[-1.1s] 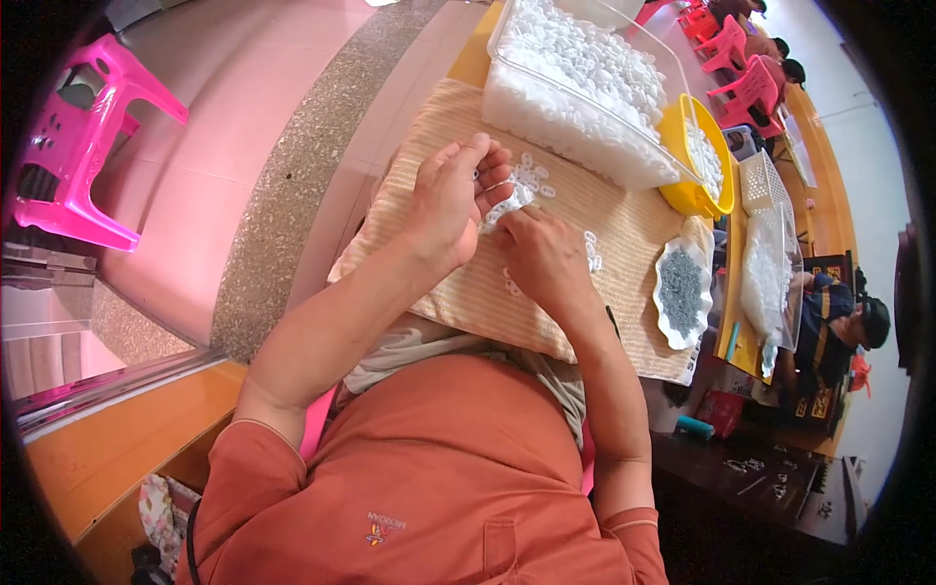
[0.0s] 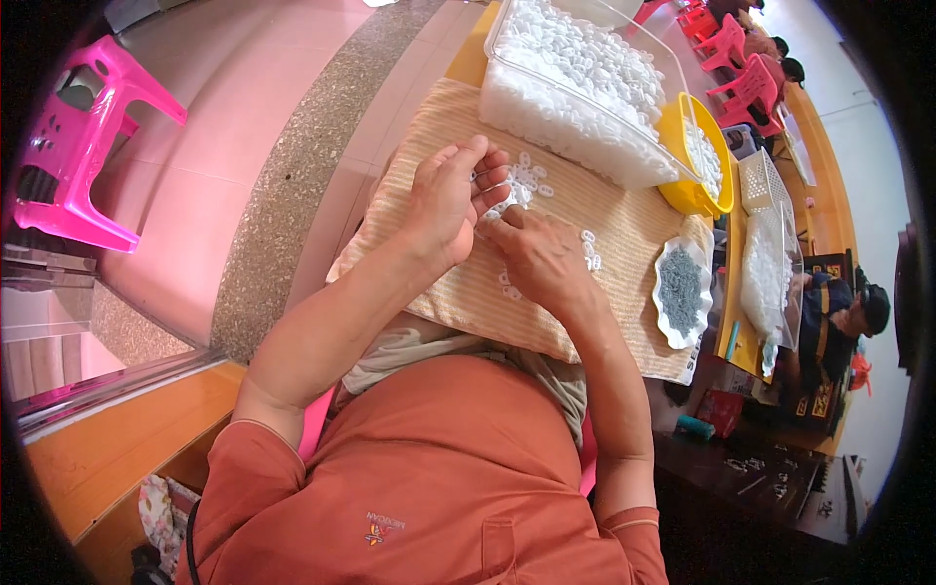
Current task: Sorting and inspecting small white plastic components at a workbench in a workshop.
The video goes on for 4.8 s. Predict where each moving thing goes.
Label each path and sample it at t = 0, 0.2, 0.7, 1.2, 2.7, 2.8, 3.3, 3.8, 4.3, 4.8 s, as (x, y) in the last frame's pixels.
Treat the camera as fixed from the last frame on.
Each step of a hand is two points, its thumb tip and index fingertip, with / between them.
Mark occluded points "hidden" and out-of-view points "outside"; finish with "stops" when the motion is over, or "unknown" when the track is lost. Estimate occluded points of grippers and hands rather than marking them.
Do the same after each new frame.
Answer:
handful of small white plastic components: (473, 177) (473, 177) (471, 176) (488, 190) (476, 184) (470, 179) (467, 178) (487, 202) (483, 199) (488, 206)
right hand: (513, 250)/(498, 235) (508, 247)/(498, 231) (522, 238)/(512, 222) (539, 207)/(537, 199) (523, 207)/(523, 192) (509, 228)/(507, 214) (498, 242)/(500, 234) (519, 202)/(523, 194) (529, 280)/(515, 270) (538, 243)/(543, 232)

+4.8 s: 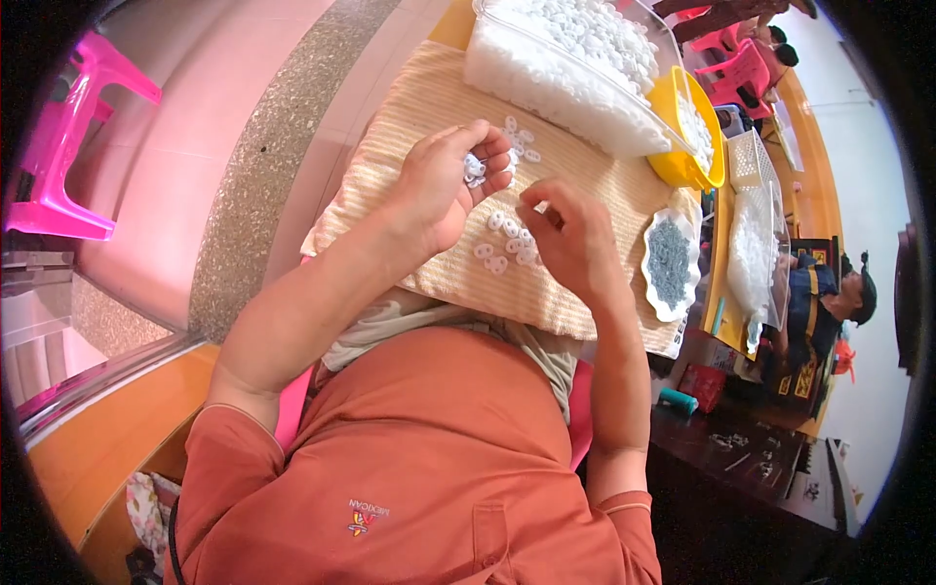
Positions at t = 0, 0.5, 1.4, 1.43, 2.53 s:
small white oval plastic component: hidden hidden (510, 225) (510, 225) (475, 144)
left hand: (478, 125)/(492, 136) (482, 131)/(498, 142) (491, 142)/(505, 152) (491, 143)/(505, 152) (466, 117)/(479, 126)
right hand: (525, 209)/(530, 198) (505, 262)/(510, 245) (518, 268)/(518, 257) (519, 267)/(520, 255) (545, 206)/(547, 194)

